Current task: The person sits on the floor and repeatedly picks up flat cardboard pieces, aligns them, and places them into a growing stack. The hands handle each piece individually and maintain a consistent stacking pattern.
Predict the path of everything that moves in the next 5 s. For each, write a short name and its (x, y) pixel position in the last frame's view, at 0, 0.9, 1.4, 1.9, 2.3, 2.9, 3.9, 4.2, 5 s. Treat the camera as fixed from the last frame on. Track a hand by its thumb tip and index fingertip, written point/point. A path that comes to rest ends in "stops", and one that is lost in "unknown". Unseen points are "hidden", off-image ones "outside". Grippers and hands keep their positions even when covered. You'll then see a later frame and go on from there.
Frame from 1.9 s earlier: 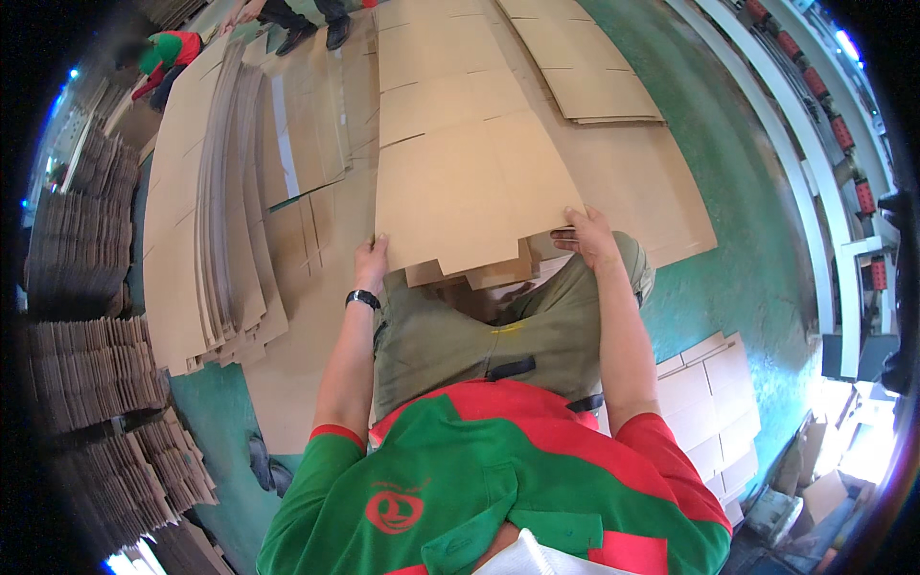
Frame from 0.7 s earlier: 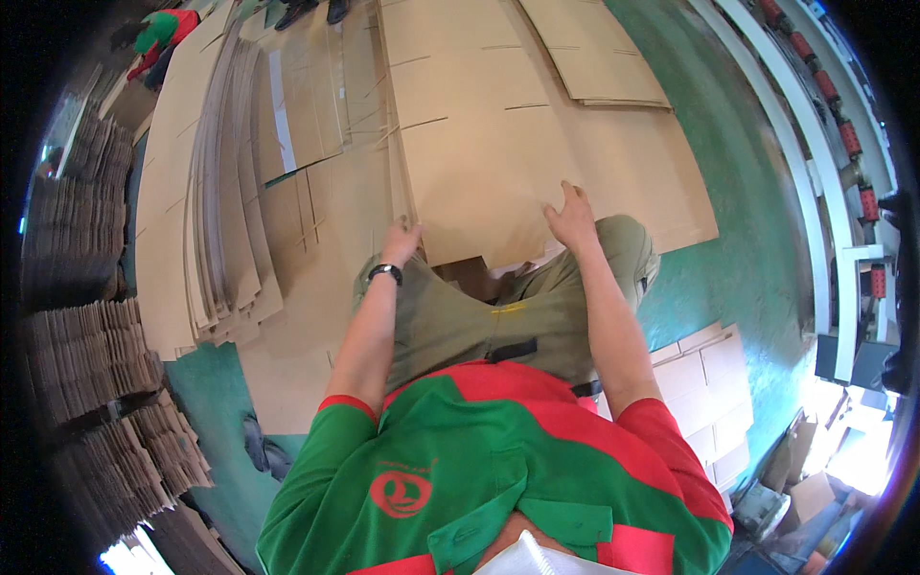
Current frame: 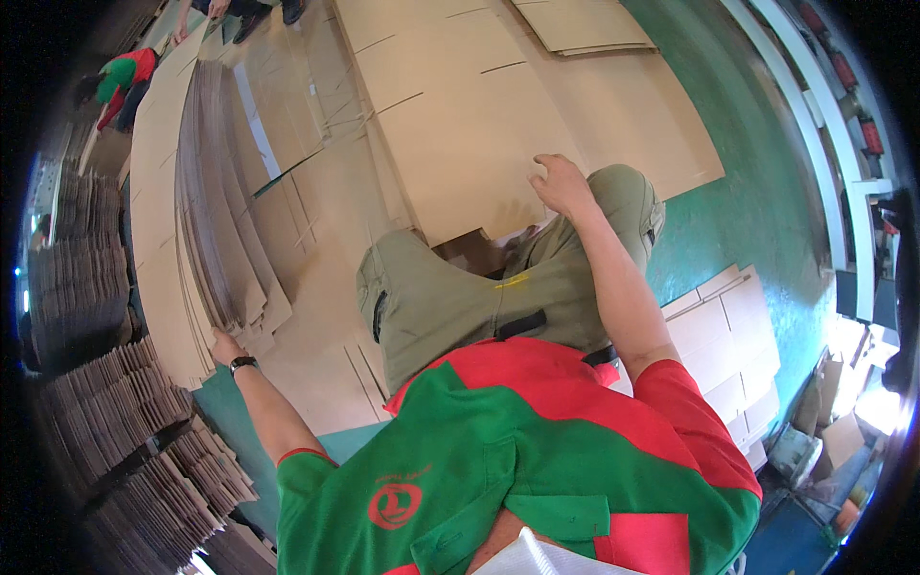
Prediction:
flat slotted cardboard sheet: (155, 194) (160, 190) (168, 171) (277, 135) (384, 87) (416, 82) (429, 74) stops
flat slotted cardboard sheet: hidden hidden hidden (144, 227) (144, 227) (144, 227) (144, 227) (160, 200) (244, 149)
left hand: (213, 325)/(222, 341) (217, 335)/(211, 337) (221, 313)/(220, 317) (367, 266)/(359, 262) (336, 263)/(327, 264) (394, 216)/(373, 215) (271, 263)/(277, 267) (198, 323)/(201, 341) (320, 247)/(322, 245)
right hand: (536, 176)/(540, 157) (530, 183)/(534, 164) (528, 186)/(530, 166) (359, 234)/(365, 230) (486, 157)/(484, 158) (551, 148)/(557, 151) (561, 159)/(572, 146) (554, 157)/(563, 143) (422, 213)/(424, 202)

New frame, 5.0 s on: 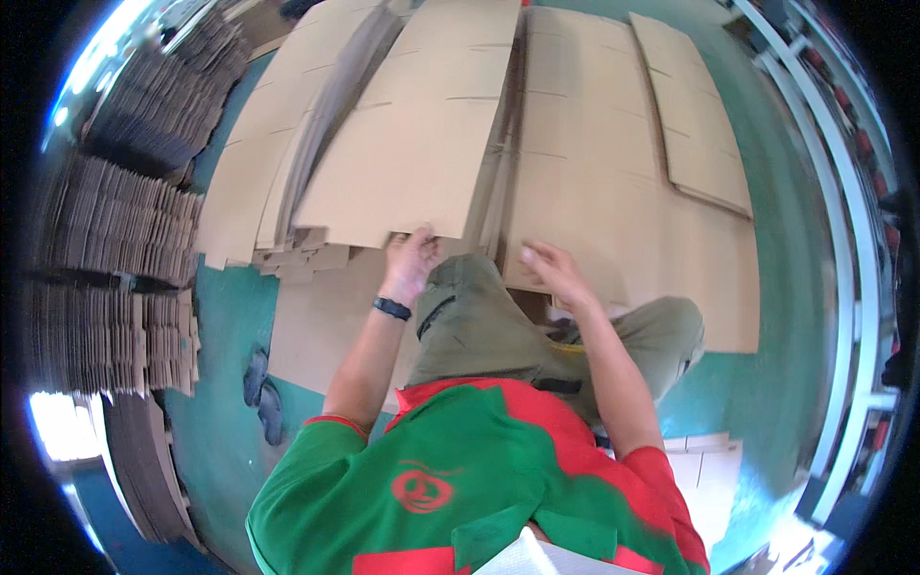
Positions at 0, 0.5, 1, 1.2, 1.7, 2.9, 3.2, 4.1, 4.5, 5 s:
flat slotted cardboard sheet: (424, 108) (567, 133) (582, 162) (585, 161) (585, 161) (598, 141) (598, 141) (598, 141) (598, 141) hidden
flat slotted cardboard sheet: (266, 115) (266, 115) (266, 115) (266, 115) (266, 115) (292, 132) (355, 153) (437, 157) (521, 165) (587, 162)
left hand: (425, 228)/(426, 227) (549, 288)/(552, 286) (504, 270)/(487, 259) (505, 264)/(487, 253) (509, 257)/(491, 247) (350, 225)/(353, 226) (471, 246)/(475, 247) (382, 292)/(376, 284) (416, 258)/(413, 248) (498, 261)/(486, 251)
right hand: (527, 254)/(528, 246) (642, 240)/(635, 233) (655, 282)/(660, 284) (656, 287)/(659, 285) (662, 290)/(663, 282) (522, 245)/(525, 236) (464, 217)/(468, 216) (583, 234)/(580, 228) (613, 258)/(615, 258) (658, 277)/(661, 267)

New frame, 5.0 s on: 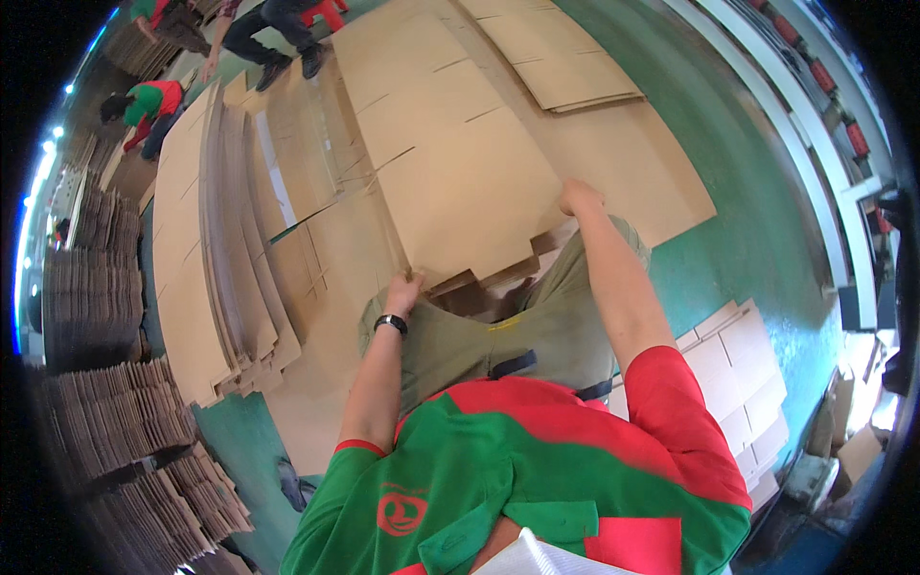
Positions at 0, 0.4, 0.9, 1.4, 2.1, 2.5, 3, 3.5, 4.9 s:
flat slotted cardboard sheet: (446, 144) (429, 133) (429, 133) (429, 133) (429, 133) (429, 133) hidden hidden hidden
flat slotted cardboard sheet: (181, 230) (181, 230) (182, 312) (174, 262) (244, 210) (359, 156) (429, 151) (439, 152) (428, 148)
left hand: (420, 276)/(407, 273) (277, 343)/(278, 340) (231, 369)/(232, 376) (215, 365)/(219, 366) (415, 294)/(424, 289) (360, 297)/(359, 296) (415, 280)/(414, 282) (415, 283)/(410, 284) (295, 307)/(306, 307)
right hand: (571, 205)/(571, 194) (555, 203)/(560, 187) (556, 200)/(559, 185) (552, 203)/(555, 190) (400, 240)/(397, 239) (542, 166)/(536, 171) (566, 187)/(570, 194) (569, 200)/(574, 199) (571, 207)/(577, 195)

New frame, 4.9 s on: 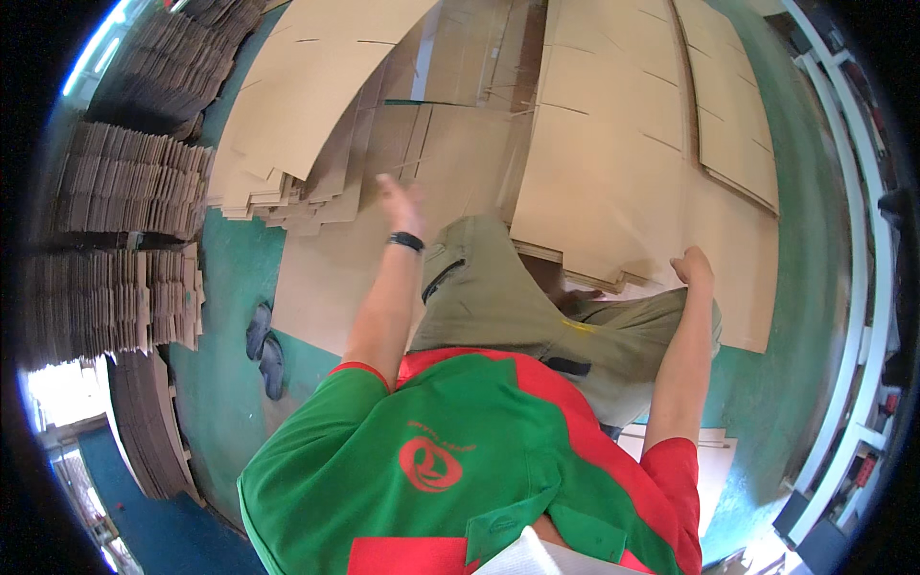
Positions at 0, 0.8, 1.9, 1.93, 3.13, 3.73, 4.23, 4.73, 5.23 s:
flat slotted cardboard sheet: (316, 65) (329, 57) (603, 123) (605, 124) (608, 101) (608, 101) (608, 101) (608, 101) hidden
flat slotted cardboard sheet: hidden hidden (296, 49) (296, 49) (284, 64) (307, 42) (320, 20) (483, 59) (606, 111)
left hand: (381, 176)/(388, 181) (305, 151)/(312, 152) (293, 207)/(300, 209) (287, 208)/(293, 210) (268, 159)/(273, 170) (273, 156)/(276, 166) (269, 157)/(279, 161) (520, 213)/(527, 219) (481, 187)/(469, 182)
right hand: (677, 262)/(687, 255) (646, 247)/(652, 233) (659, 237)/(659, 237) (661, 238)/(660, 238) (663, 226)/(678, 215) (651, 229)/(667, 217) (641, 230)/(652, 217) (540, 192)/(533, 188) (682, 227)/(675, 224)

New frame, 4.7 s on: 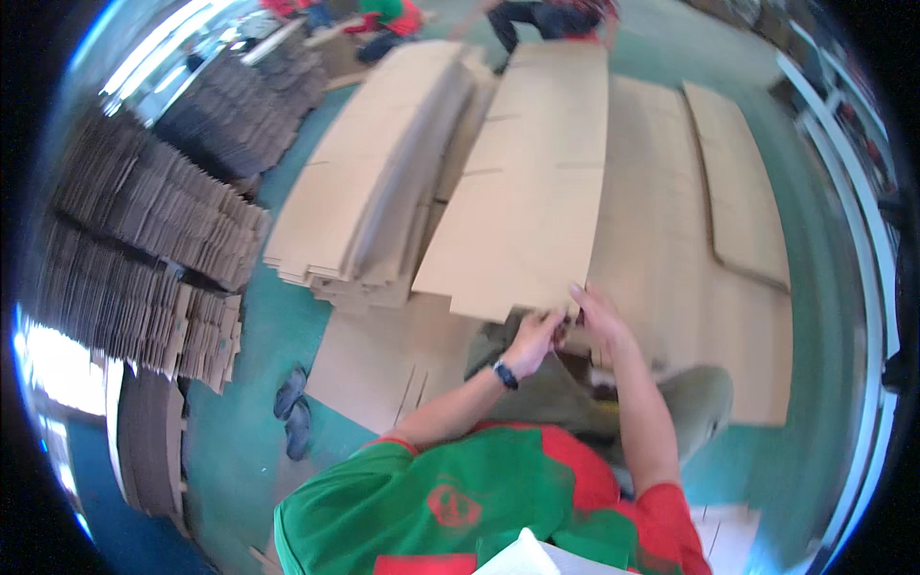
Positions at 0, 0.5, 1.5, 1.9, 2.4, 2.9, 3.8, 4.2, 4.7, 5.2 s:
flat slotted cardboard sheet: (532, 172) (629, 215) (638, 233) (637, 236) (634, 234) (634, 237) (631, 245) (631, 246) (636, 237) (768, 261)
left hand: (558, 308)/(564, 314) (524, 286)/(514, 281) (558, 316)/(549, 309) (413, 256)/(396, 253) (335, 260)/(316, 266) (402, 264)/(383, 256) (554, 306)/(551, 302) (558, 302)/(557, 304) (552, 298)/(548, 293) (632, 292)/(644, 301)
right hand: (576, 290)/(570, 287) (697, 313)/(691, 311) (680, 353)/(689, 347) (676, 350)/(685, 342) (678, 351)/(688, 342) (681, 349)/(682, 349) (688, 339)/(691, 335) (687, 341)/(690, 337) (705, 304)/(716, 311) (887, 275)/(892, 266)

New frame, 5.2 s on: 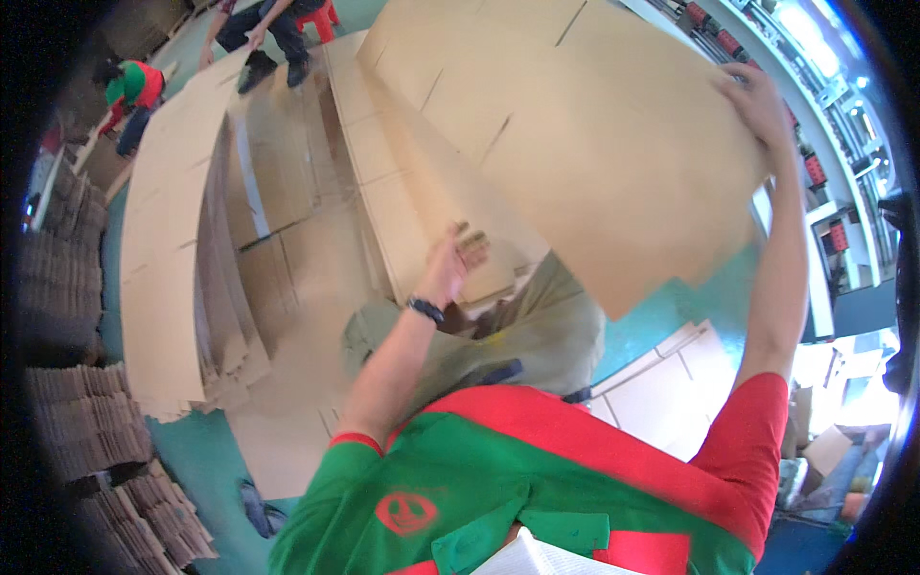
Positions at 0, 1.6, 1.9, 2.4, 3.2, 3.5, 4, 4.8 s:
flat slotted cardboard sheet: (575, 122) (656, 444) (636, 458) (631, 451) hidden hidden hidden hidden
flat slotted cardboard sheet: (165, 223) (165, 223) (165, 223) (165, 223) (164, 293) (195, 284) (324, 205) (424, 180)
left hand: (450, 225)/(468, 226) (517, 199)/(518, 189) (427, 198)/(427, 192) (280, 317)/(279, 314) (212, 377)/(220, 375) (269, 359)/(277, 359) (357, 344)/(366, 345) (379, 283)/(373, 285)
right hand: (720, 81)/(723, 71) (691, 506)/(684, 510) (646, 524)/(645, 529) (618, 532)/(622, 538) (592, 229)/(595, 215) (445, 288)/(443, 274) (418, 256)/(413, 251) (540, 223)/(552, 223)

